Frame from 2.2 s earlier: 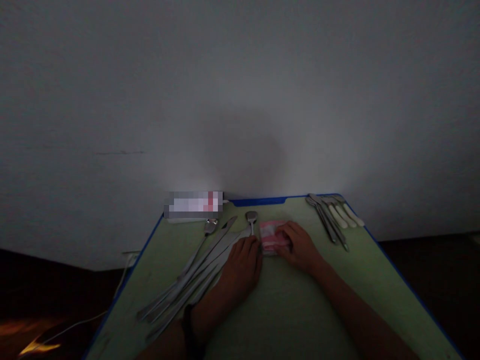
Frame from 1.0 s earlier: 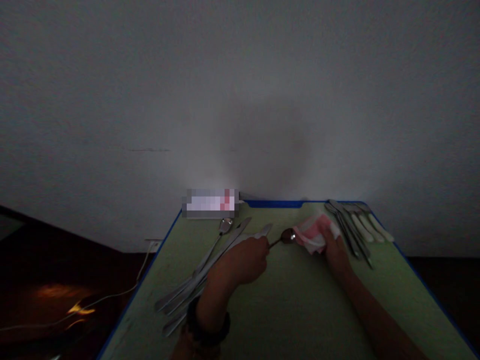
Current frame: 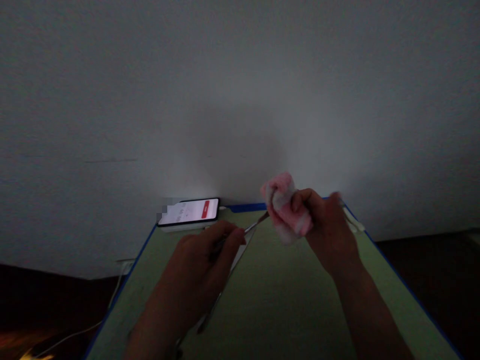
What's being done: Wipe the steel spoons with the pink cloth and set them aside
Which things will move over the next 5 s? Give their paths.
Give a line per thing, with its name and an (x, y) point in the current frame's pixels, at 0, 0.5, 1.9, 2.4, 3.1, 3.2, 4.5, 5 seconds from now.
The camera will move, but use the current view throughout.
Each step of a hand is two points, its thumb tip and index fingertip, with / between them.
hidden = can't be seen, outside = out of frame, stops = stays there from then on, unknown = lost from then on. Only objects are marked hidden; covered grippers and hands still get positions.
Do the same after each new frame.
pink and white cloth: (286, 207) (301, 237) (293, 240) (292, 239) (309, 199) (297, 203) (350, 258) (338, 217)
steel spoon: (253, 226) (264, 247) (273, 249) (274, 250) (285, 231) (287, 240) (295, 276) (289, 255)
left hand: (242, 235)/(242, 247) (257, 253)/(245, 270) (218, 239)/(218, 232) (222, 239)/(219, 231) (287, 254)/(287, 268) (292, 257)/(291, 270) (289, 288)/(278, 299) (295, 272)/(288, 288)
right hand: (320, 199)/(292, 213) (290, 241)/(281, 237) (287, 242)/(275, 238) (288, 242)/(277, 241) (327, 190)/(294, 188) (310, 194)/(288, 191) (333, 270)/(320, 244) (331, 213)/(308, 209)

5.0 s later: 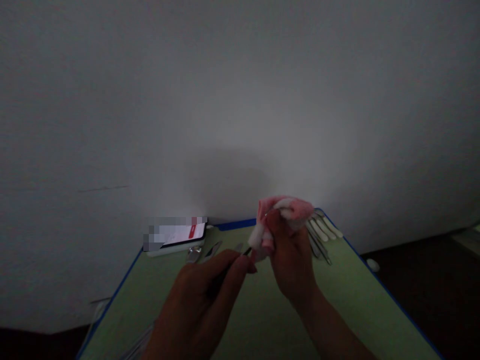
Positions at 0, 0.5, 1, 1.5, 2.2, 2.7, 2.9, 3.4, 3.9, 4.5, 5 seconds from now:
pink and white cloth: (278, 219) (269, 219) (277, 257) (259, 228) (278, 215) (246, 231) (247, 228) (295, 204) (253, 232) (282, 275) (280, 262)
steel spoon: (247, 252) (244, 247) (241, 270) (228, 248) (228, 242) (223, 244) (222, 244) (227, 241) (228, 248) (248, 275) (247, 267)
left hand: (249, 264)/(250, 283) (245, 258)/(243, 275) (231, 274)/(233, 277) (220, 255)/(224, 258) (219, 248)/(221, 254) (222, 247)/(222, 260) (224, 246)/(222, 261) (224, 245)/(222, 262) (226, 250)/(231, 260) (234, 272)/(249, 275) (235, 270)/(248, 267)
right hand: (269, 215)/(260, 216) (259, 215)/(255, 216) (272, 267)/(258, 260) (255, 227)/(253, 215) (282, 211)/(279, 210) (248, 275)/(237, 226) (244, 267)/(236, 220) (304, 204)/(295, 202) (259, 255)/(245, 236) (271, 294)/(269, 274) (270, 265)/(262, 266)

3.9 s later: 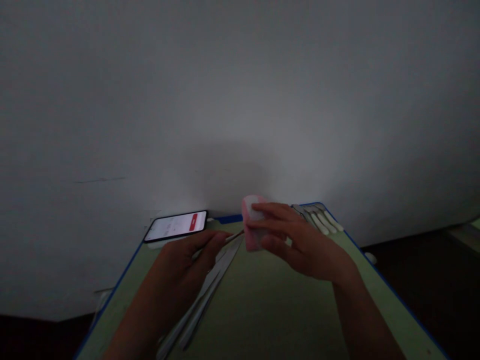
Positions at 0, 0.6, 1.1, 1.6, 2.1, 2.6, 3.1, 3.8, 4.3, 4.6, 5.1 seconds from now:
pink and white cloth: (257, 222) (287, 265) (284, 252) (291, 229) (281, 211) (282, 214) (280, 210) (281, 229) (287, 218) (273, 210) (286, 206)
steel spoon: (231, 238) (252, 265) (251, 256) (255, 249) (262, 240) (259, 246) (259, 249) (249, 246) (254, 255) (252, 253) (254, 237)
left hand: (229, 240)/(234, 250) (238, 261)/(253, 264) (239, 259)/(252, 256) unknown
right hand: (263, 245)/(249, 226) (275, 283)/(272, 264) (275, 255)/(265, 256) (285, 222)/(272, 219) (290, 192)/(273, 191) (280, 204)/(267, 200) (276, 201)/(275, 213) (277, 226)/(271, 231) (285, 215)/(276, 199) (276, 197)/(268, 206) (284, 200)/(281, 197)

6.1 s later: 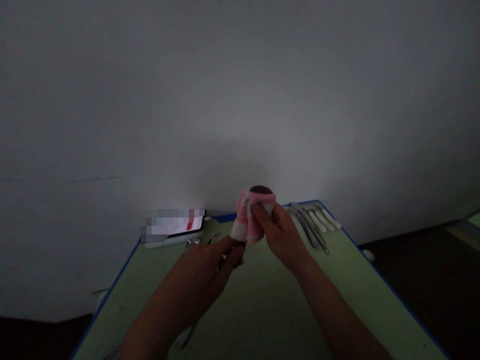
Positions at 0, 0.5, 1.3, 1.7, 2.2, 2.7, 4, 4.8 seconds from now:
pink and white cloth: (252, 214) (252, 249) (272, 255) (267, 257) (272, 266) (262, 271) (268, 274) (272, 278)
steel spoon: (245, 232) (243, 234) (237, 243) (249, 249) (248, 259) (238, 261) (244, 273) (243, 287)
left hand: (243, 251)/(240, 263) (236, 239)/(227, 248) (199, 234)/(197, 253) (236, 255)/(230, 275) (234, 273)/(240, 237) (239, 261)/(241, 266) (245, 278)/(244, 271) (243, 303)/(245, 286)
right hand: (255, 206)/(246, 208) (247, 245)/(245, 250) (266, 258)/(255, 253) (259, 259)/(256, 259) (261, 266)/(253, 267) (253, 276)/(254, 271) (260, 274)/(266, 273) (261, 284)/(266, 278)

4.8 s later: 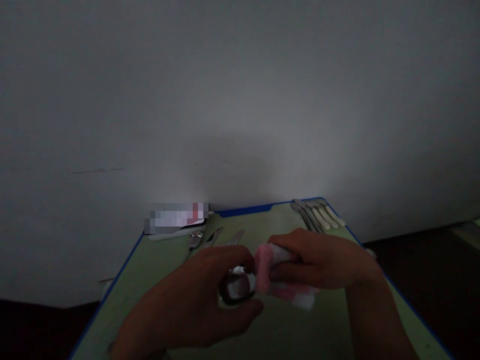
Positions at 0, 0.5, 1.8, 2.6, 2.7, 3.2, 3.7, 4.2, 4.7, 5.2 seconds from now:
steel spoon: (250, 283) (244, 276) (247, 265) (248, 265) stops
left hand: (250, 299)/(252, 281) (249, 279)/(247, 284) (256, 268)/(249, 274) (258, 267)/(251, 274) stops
right hand: (270, 280)/(274, 274) (271, 274)/(266, 258) (262, 276)/(264, 274) (262, 276)/(267, 276) (262, 276)/(265, 276) (263, 279)/(264, 274) stops

